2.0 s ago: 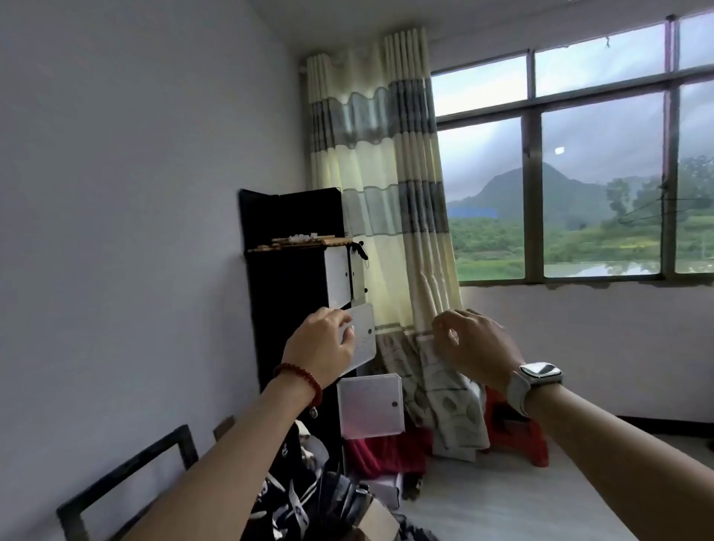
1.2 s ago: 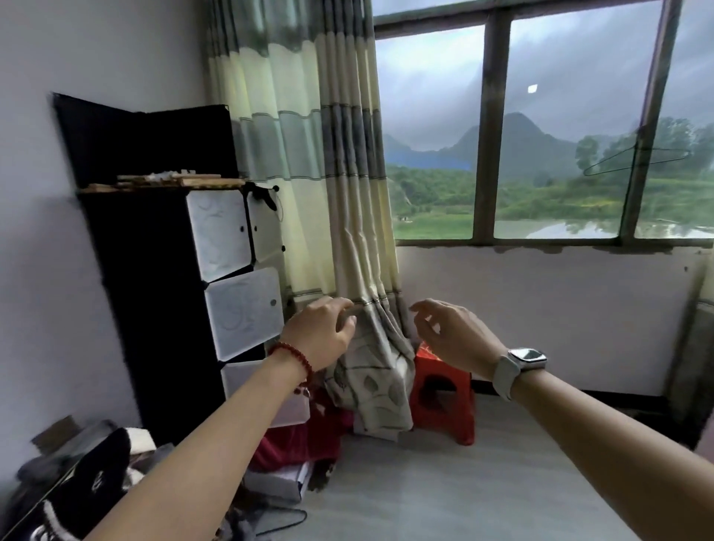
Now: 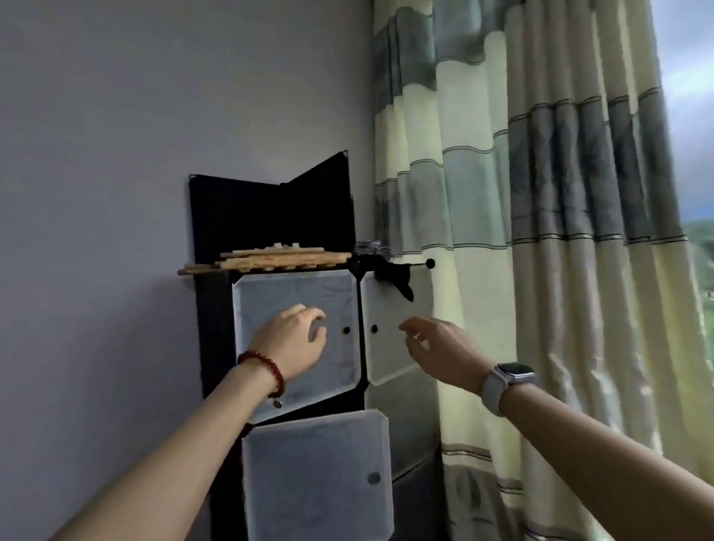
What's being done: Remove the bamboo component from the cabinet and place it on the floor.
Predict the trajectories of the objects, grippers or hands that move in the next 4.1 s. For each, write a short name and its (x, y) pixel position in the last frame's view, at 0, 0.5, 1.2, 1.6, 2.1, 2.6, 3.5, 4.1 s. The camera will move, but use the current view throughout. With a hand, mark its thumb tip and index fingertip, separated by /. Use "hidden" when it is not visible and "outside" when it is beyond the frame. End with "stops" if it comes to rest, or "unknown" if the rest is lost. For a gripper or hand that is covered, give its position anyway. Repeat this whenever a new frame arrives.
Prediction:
stack of slatted bamboo panels: (281, 262) (281, 262) (273, 269) (276, 266) (282, 257) (318, 248) (649, 365) hidden
bundle of short bamboo rods: (279, 251) (279, 251) (273, 249) (280, 245) (289, 239) (328, 229) (654, 345) hidden
handful of white plastic connectors: (277, 245) (277, 245) (262, 248) (263, 246) (270, 231) (307, 215) (614, 311) outside
handful of white plastic connectors: (292, 245) (292, 245) (287, 243) (292, 240) (302, 229) (343, 213) (685, 312) hidden
left hand: (323, 321)/(325, 311) (267, 282)/(264, 261) (263, 273)/(264, 261) (262, 272)/(266, 258) (267, 261)/(273, 249) (295, 249)/(306, 241) (578, 379)/(589, 362) unknown
right hand: (406, 335)/(396, 323) (329, 295)/(323, 275) (293, 266)/(291, 251) (295, 260)/(294, 249) (311, 259)/(312, 249) (357, 255)/(361, 241) outside unknown

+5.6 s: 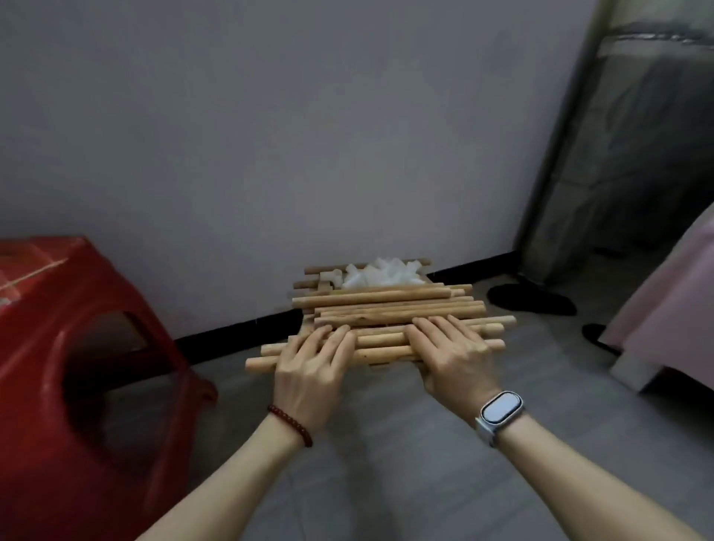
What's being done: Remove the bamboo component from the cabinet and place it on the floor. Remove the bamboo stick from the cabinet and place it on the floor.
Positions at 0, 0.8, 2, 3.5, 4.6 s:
stack of slatted bamboo panels: (377, 318) (361, 415) (358, 409) hidden hidden
bundle of short bamboo rods: (388, 303) (365, 391) (366, 419) hidden hidden
handful of white plastic connectors: (357, 277) (336, 360) (337, 369) hidden hidden
handful of white plastic connectors: (396, 272) (368, 354) (366, 357) hidden hidden
left hand: (336, 342)/(349, 337) (336, 473)/(343, 445) (352, 498)/(353, 460) unknown
right hand: (418, 346)/(411, 332) (406, 459)/(392, 437) (401, 496)/(382, 460) unknown

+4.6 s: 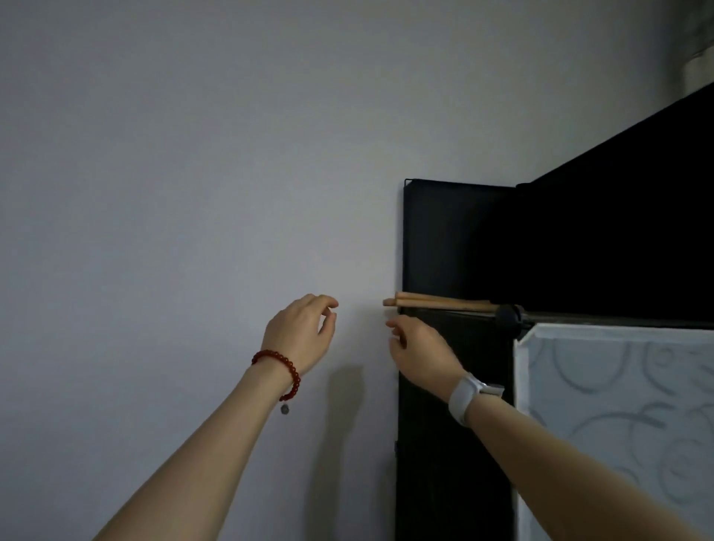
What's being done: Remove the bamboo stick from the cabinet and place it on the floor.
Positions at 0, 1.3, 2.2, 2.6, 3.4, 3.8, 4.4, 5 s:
bundle of six bamboo sticks: (441, 302) (406, 295) (401, 302) (392, 321) (476, 264) hidden hidden hidden
left hand: (330, 307)/(337, 298) (392, 298)/(398, 303) (403, 309)/(417, 310) (403, 317)/(406, 315) (491, 274)/(474, 254) unknown
right hand: (389, 334)/(384, 316) (405, 297)/(406, 291) (397, 319)/(394, 311) (390, 354)/(393, 344) (538, 421)/(470, 372) unknown

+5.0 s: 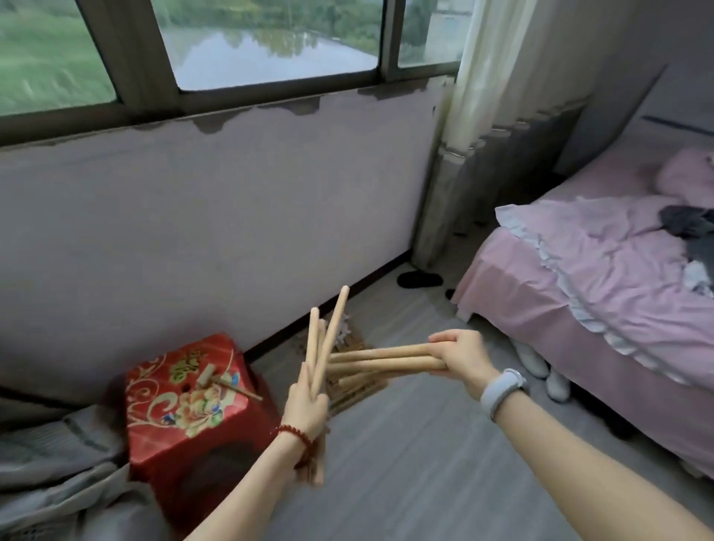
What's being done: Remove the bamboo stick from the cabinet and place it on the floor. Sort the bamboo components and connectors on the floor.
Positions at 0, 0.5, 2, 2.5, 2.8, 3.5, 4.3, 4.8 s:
bundle of six bamboo sticks: (346, 363) (404, 285) (386, 325) (393, 333) stops
small wooden mallet: (225, 384) (225, 384) (225, 384) (225, 384) (225, 384) (225, 384) (228, 375) (295, 339)
left hand: (318, 391)/(303, 355) (410, 283)/(405, 277) (388, 336)/(378, 323) (401, 343)/(394, 334) (400, 346)/(393, 336) (348, 319)/(343, 319) (240, 403)/(216, 398) (285, 363)/(273, 359)
right hand: (425, 348)/(424, 342) (433, 278)/(427, 273) (403, 330)/(400, 315) (404, 337)/(397, 331) (406, 340)/(398, 333) (374, 314)/(370, 319) (253, 382)/(258, 380) (316, 342)/(316, 347)

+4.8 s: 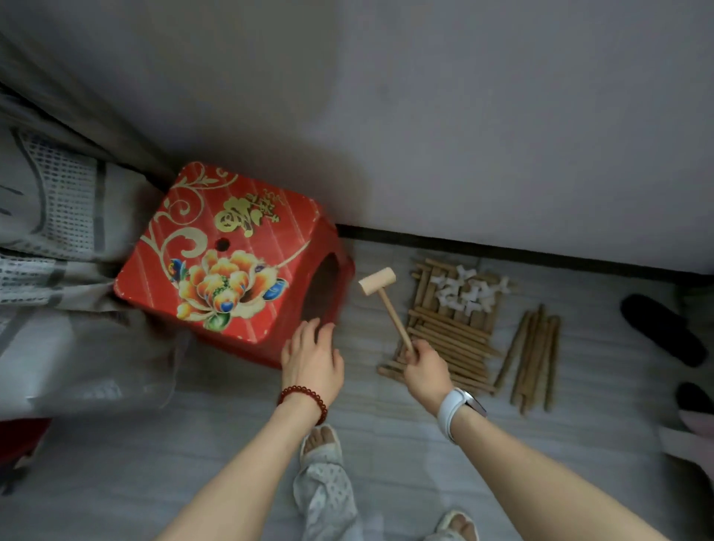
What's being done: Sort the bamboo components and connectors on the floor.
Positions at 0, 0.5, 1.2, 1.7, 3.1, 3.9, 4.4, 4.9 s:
stack of slatted bamboo panels: (448, 326) (448, 326) (448, 326) (448, 326) (448, 326) (448, 326) (448, 326) (450, 345)
bundle of short bamboo rods: (448, 340) (448, 340) (448, 340) (449, 347) (386, 389) (318, 431) (287, 395) (287, 395)
small wooden mallet: (389, 307) (541, 425) (498, 420) (503, 422) stops
left hand: (334, 345)/(329, 316) (467, 421)/(460, 399) (458, 384)/(463, 353) (448, 374)/(453, 340) (390, 395)/(392, 389) (317, 419)/(338, 405) (375, 413)/(385, 386) (438, 402)/(443, 374)
right hand: (410, 350)/(404, 351) (561, 474)/(553, 463) (509, 403)/(513, 392) (458, 359)/(468, 335) (401, 418)/(402, 385) (349, 442)/(336, 423) (412, 396)/(403, 390) (455, 396)/(451, 378)

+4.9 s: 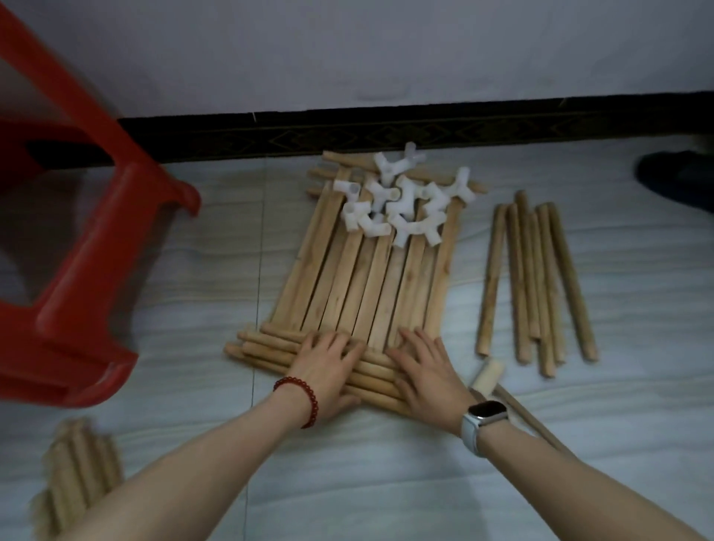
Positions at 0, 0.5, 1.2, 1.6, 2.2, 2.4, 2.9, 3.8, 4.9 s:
stack of slatted bamboo panels: (368, 279) (347, 336) stops
handful of white plastic connectors: (365, 207) (365, 207) (331, 258) (333, 249) (327, 244) (377, 273) (571, 504) (542, 529) hidden
handful of white plastic connectors: (424, 206) (424, 206) (388, 260) (386, 258) (438, 268) (556, 318) (615, 465) (586, 490) hidden
left hand: (364, 391)/(366, 335) (355, 395)/(351, 376) (349, 294)/(338, 248) (348, 280)/(342, 238) (331, 257)/(331, 234) (369, 306)/(387, 277) (547, 509)/(561, 491) (413, 326)/(410, 286) (401, 246)/(386, 215)
right hand: (394, 369)/(383, 339) (396, 390)/(395, 379) (360, 286)/(362, 245) (365, 285)/(362, 251) (416, 291)/(422, 273) (523, 336)/(535, 320) (608, 451)/(605, 449) (462, 376)/(460, 358) (410, 171)/(406, 149)

